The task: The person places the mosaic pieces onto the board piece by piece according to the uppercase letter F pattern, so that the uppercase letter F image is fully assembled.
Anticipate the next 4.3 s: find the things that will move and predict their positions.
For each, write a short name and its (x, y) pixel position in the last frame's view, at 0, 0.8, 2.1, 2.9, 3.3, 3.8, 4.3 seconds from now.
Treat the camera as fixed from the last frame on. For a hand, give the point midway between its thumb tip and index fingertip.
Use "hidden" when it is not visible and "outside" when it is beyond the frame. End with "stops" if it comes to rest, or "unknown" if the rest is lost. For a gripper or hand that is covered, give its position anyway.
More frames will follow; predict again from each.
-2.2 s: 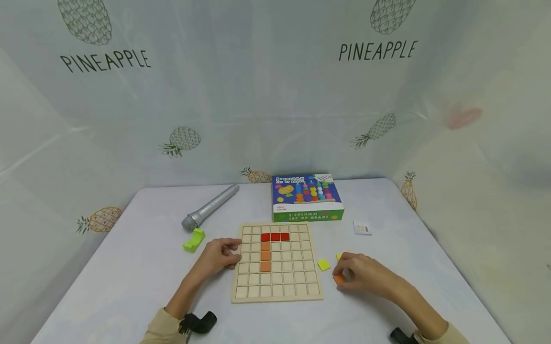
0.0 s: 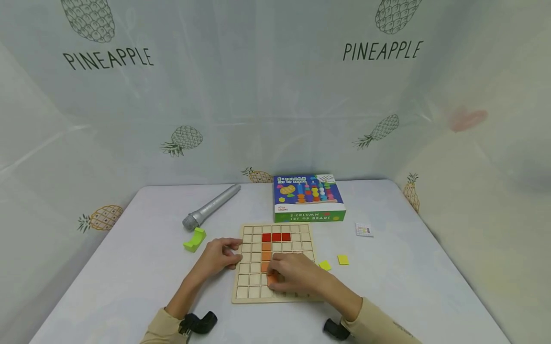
right hand: (270, 285) (266, 283) (311, 271) (328, 273) (328, 273) (328, 272) (321, 266)

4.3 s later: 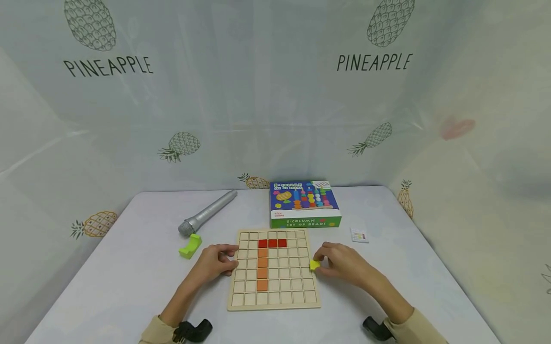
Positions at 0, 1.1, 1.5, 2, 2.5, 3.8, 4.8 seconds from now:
yellow square tile: (314, 265) (275, 261) stops
right hand: (317, 271) (276, 267) (274, 267) (274, 267) (289, 266) (343, 273) (343, 271)

